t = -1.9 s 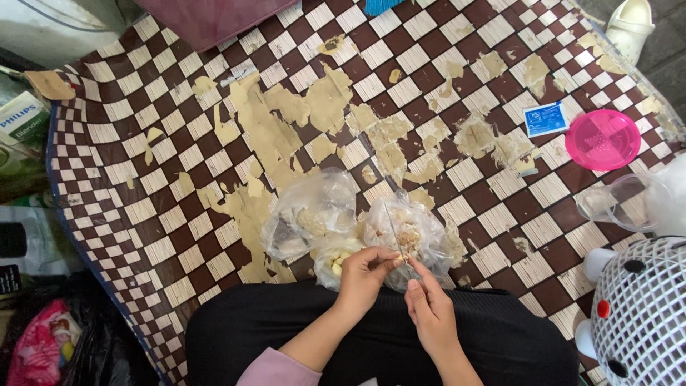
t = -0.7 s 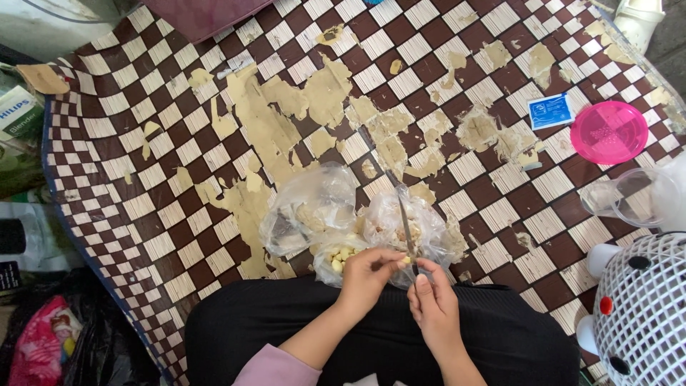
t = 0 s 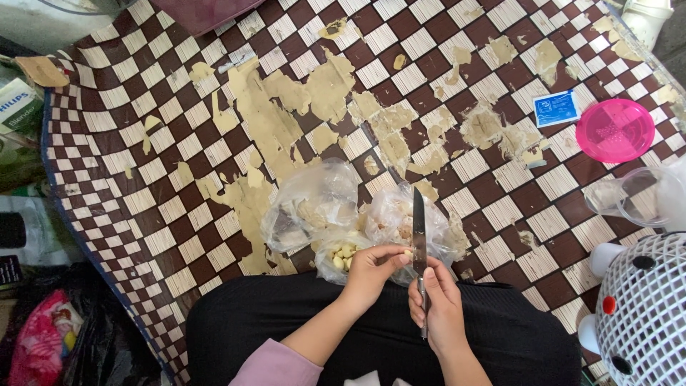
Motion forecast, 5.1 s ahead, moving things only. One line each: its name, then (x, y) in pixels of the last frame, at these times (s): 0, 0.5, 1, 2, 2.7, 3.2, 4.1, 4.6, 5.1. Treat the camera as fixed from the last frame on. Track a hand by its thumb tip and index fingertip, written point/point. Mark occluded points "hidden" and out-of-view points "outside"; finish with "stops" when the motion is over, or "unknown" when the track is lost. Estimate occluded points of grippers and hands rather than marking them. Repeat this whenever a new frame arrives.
steel kitchen knife: (420, 261) (425, 258) (422, 256) (402, 255) (407, 253) (406, 253) (404, 253) (412, 255) (415, 259)
garlic clove: (408, 253) (401, 248) (393, 241) (396, 246) (400, 247) stops
left hand: (408, 257)/(411, 251) (398, 248)/(408, 243) (391, 242)/(395, 235) (395, 246)/(399, 246) (396, 247)/(401, 242) (398, 248)/(400, 241) (398, 249)/(397, 245) (398, 250)/(399, 244) (396, 248)/(401, 241)
right hand: (428, 269)/(415, 259) (430, 265)/(422, 250) (426, 260)/(425, 240) (406, 274)/(406, 246) (413, 271)/(408, 248) (411, 272)/(409, 243) (410, 272)/(406, 248) (418, 271)/(413, 250) (420, 269)/(412, 250)

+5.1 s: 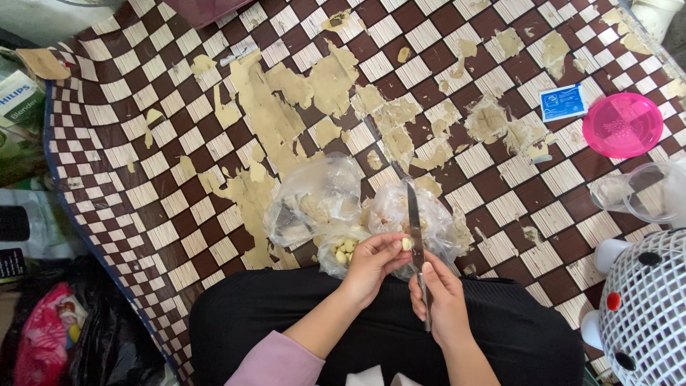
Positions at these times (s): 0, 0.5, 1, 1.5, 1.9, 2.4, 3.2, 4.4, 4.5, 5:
garlic clove: (407, 244) (407, 244) (408, 245) (406, 243) (398, 239) (395, 238) (396, 238) (396, 237) (397, 236) (387, 231)
left hand: (401, 244)/(405, 237) (402, 245)/(406, 238) (402, 243)/(410, 238) (404, 246)/(411, 236) (399, 241)/(405, 232) (396, 239)/(401, 229) (397, 240)/(401, 230) (398, 241)/(401, 230) (398, 242)/(397, 226) (389, 234)/(389, 232)
right hand: (425, 265)/(416, 247) (425, 265)/(419, 245) (428, 265)/(422, 244) (431, 262)/(425, 243) (434, 260)/(431, 241) (428, 257)/(425, 246) (423, 258)/(424, 237) (423, 259)/(450, 232) (423, 259)/(447, 231) (422, 260)/(451, 239)

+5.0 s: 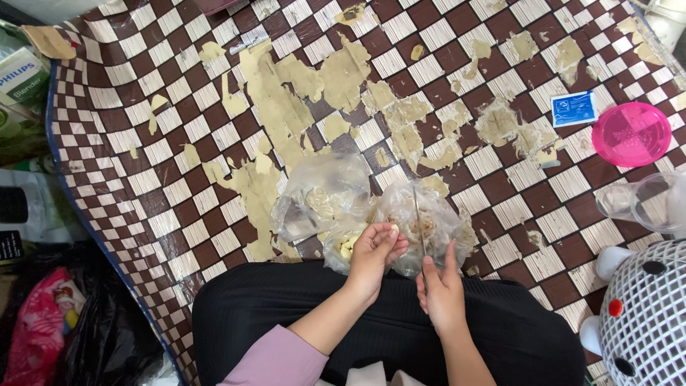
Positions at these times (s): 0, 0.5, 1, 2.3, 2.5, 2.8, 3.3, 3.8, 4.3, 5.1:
steel kitchen knife: (423, 249) (417, 252) (423, 253) (329, 286) (309, 311) (299, 328) (287, 331) (286, 343) (301, 340) (311, 321)
garlic clove: (393, 228) (391, 228) (394, 229) (343, 270) (328, 295) (321, 307) (308, 308) (309, 321) (322, 315) (334, 297)
smartphone in green case: hidden hidden hidden outside outside outside outside outside (520, 254) (531, 245)
black smartphone with cable: hidden hidden hidden hidden (583, 382) (583, 382) (583, 382) (583, 382) (583, 382) (562, 377)
left hand: (395, 232)/(395, 230) (391, 232)/(391, 229) (392, 233)/(393, 229) (343, 274)/(340, 275) (327, 296)/(328, 295) (317, 308)/(320, 308) (303, 310)/(311, 308) (303, 321)/(307, 324) (314, 319)/(324, 318) (326, 298)/(335, 298)
right hand: (427, 259)/(456, 239) (421, 265)/(430, 238) (428, 261)/(444, 241) outside outside outside outside outside (518, 274)/(545, 260) outside

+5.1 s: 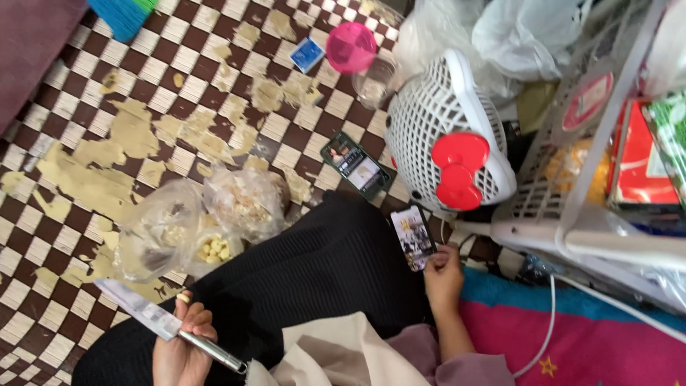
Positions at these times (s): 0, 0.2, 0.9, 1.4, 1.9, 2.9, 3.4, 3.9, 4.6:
right hand: (432, 263)/(439, 250) (425, 283)/(441, 266) (425, 278)/(432, 262) (420, 275)/(429, 262) (423, 275)/(431, 262) (431, 257)/(426, 241) (436, 257)/(435, 242) (416, 248)/(434, 233) (415, 250)/(429, 222)

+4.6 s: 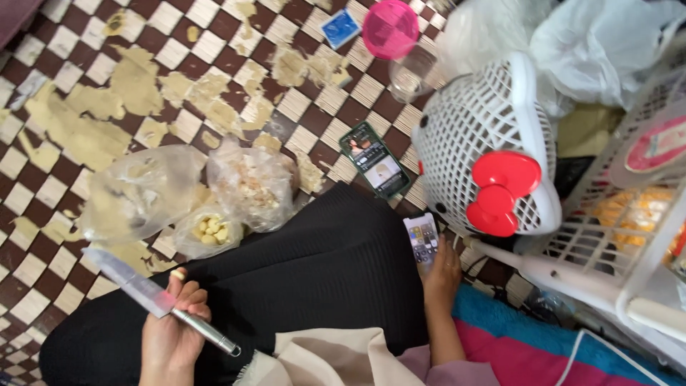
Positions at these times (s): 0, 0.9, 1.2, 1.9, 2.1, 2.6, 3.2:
steel kitchen knife: (163, 302) (208, 247) (235, 220) (251, 175) (252, 174) (257, 168) (264, 168)
garlic clove: (178, 276) (199, 225) (206, 207) hidden hidden hidden hidden
left hand: (171, 278)/(180, 275) (186, 224)/(196, 209) (200, 206)/(213, 205) (216, 227)/(222, 220) (181, 231)/(186, 233) (133, 208)/(145, 206) (123, 216)/(133, 211)
right hand: (422, 262)/(443, 237) (204, 291)/(217, 220) (245, 246)/(250, 178) (259, 210)/(270, 161) (259, 210)/(271, 161) (265, 203)/(272, 159) (270, 201)/(277, 158)

